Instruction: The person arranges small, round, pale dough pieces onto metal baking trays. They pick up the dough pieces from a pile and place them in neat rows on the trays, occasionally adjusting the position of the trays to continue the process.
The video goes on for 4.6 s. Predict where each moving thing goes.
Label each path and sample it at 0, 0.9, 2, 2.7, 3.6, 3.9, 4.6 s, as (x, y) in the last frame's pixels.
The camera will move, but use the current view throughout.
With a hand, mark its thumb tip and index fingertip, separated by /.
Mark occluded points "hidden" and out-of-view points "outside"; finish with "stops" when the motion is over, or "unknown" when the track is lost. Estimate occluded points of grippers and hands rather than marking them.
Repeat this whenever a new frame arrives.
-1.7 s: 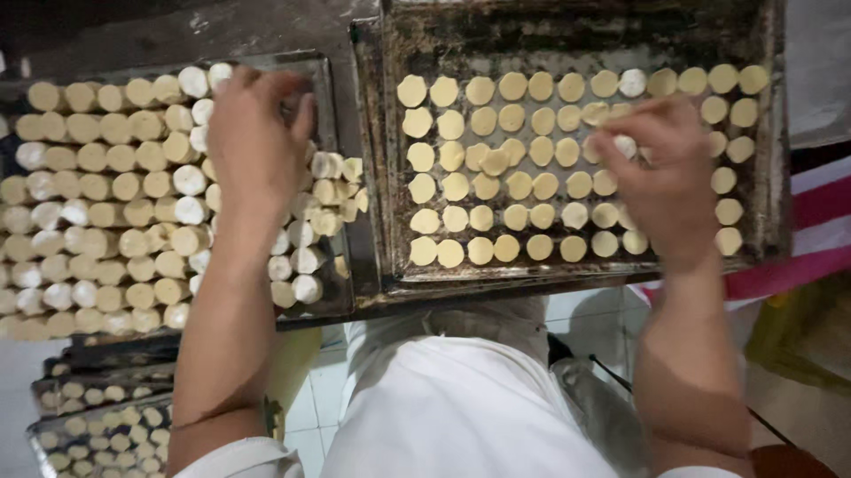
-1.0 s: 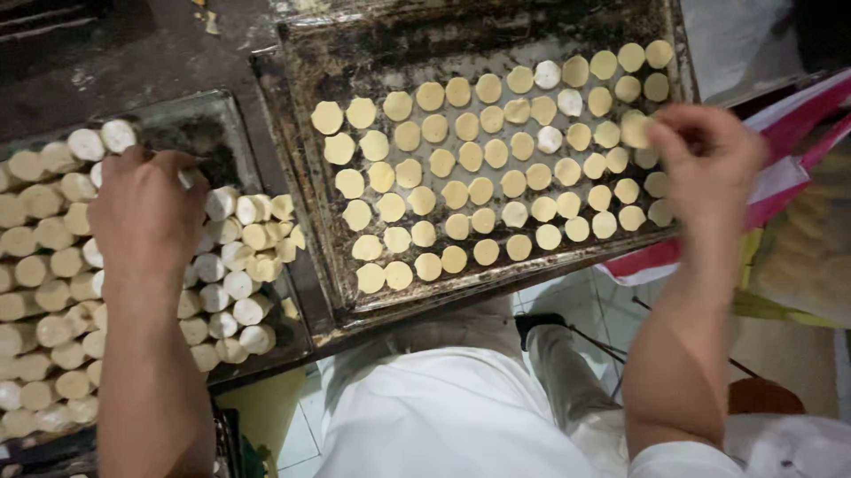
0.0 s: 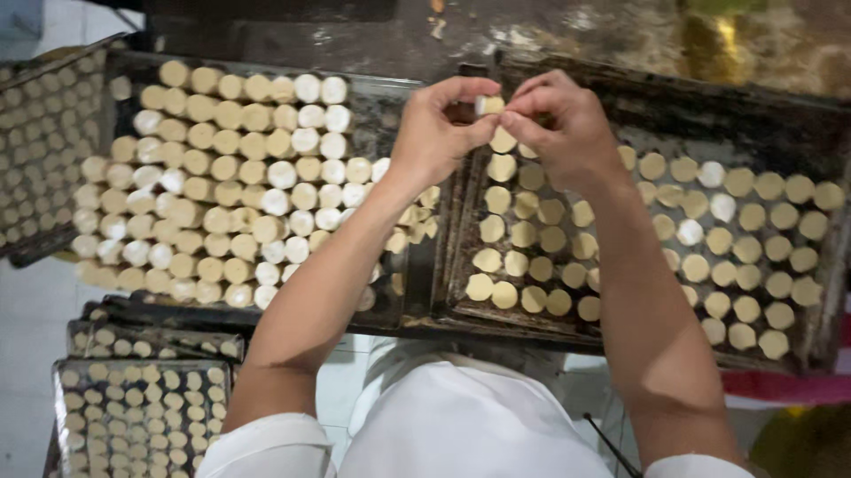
small stack of dough discs: (489, 105) (524, 102) (584, 104) (640, 96) hidden hidden hidden
left hand: (494, 122)/(495, 92) (530, 118)/(535, 89) (584, 116)/(571, 113) (631, 103)/(627, 98) (385, 182)/(385, 169) (382, 163)/(387, 154) (415, 131)/(419, 125)
right hand: (505, 119)/(507, 117) (543, 109)/(546, 110) (614, 106)/(621, 112) (669, 118)/(681, 128) (626, 79)/(657, 59) (555, 102)/(562, 93) (431, 117)/(440, 111)

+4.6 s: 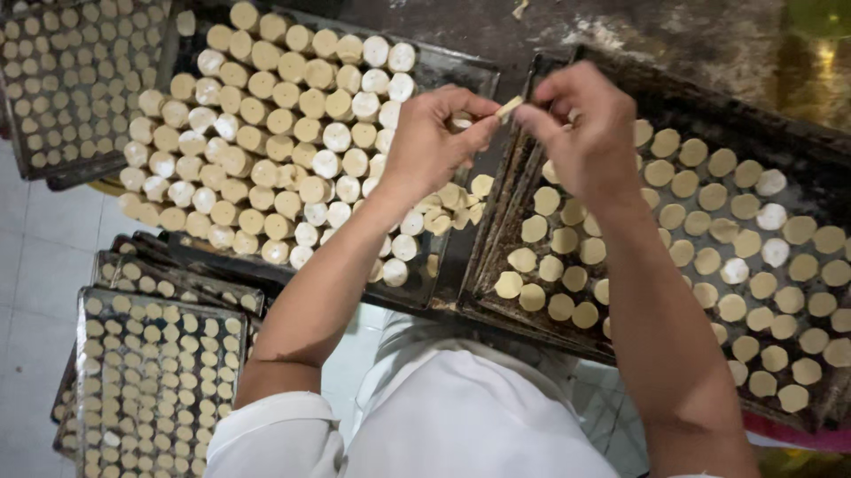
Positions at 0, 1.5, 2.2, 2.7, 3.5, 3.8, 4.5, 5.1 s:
small stack of dough discs: (461, 122) hidden (642, 72) (682, 103) hidden hidden hidden hidden
flour-dusted dough disc: hidden hidden (652, 82) (755, 68) (745, 81) hidden hidden hidden
left hand: (498, 124)/(500, 118) (586, 82)/(601, 66) (631, 91)/outside (680, 88)/(709, 67) (541, 85)/(553, 90) (684, 95)/(687, 78) (665, 94)/(658, 93) (690, 98)/(679, 96)
right hand: (519, 112)/(529, 107) (658, 86)/(673, 99) (654, 92)/(654, 82) (766, 79)/(766, 74) (753, 92)/(762, 84) (703, 94)/(701, 88) (701, 89)/(701, 98) (732, 104)/(741, 113)

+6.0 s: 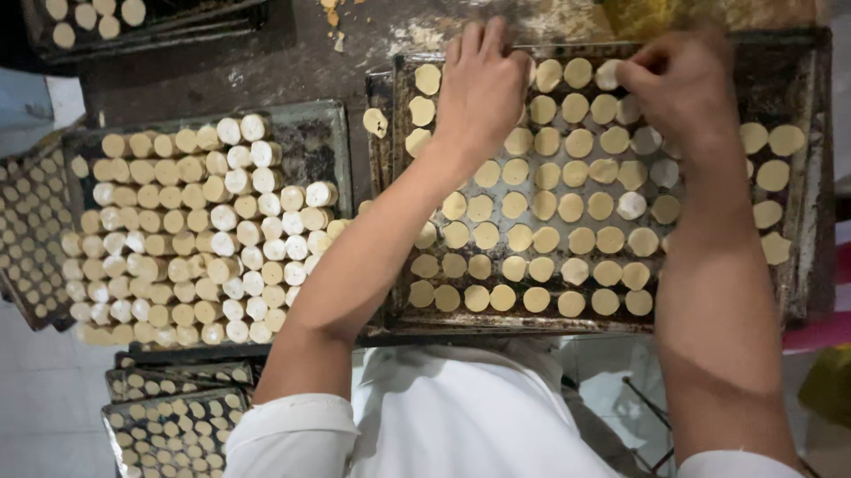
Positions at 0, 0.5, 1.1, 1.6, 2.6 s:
small stack of dough discs: hidden hidden (501, 85) (605, 76) (663, 69)
left hand: (521, 68)/(517, 66) (337, 124)/(333, 123) (504, 110)/(505, 64) (608, 94)/(618, 56) (668, 85)/(674, 50)
right hand: (619, 68)/(629, 68) (657, 122)/(668, 118) (647, 85)/(659, 69) (653, 85)/(668, 75) (685, 98)/(714, 83)

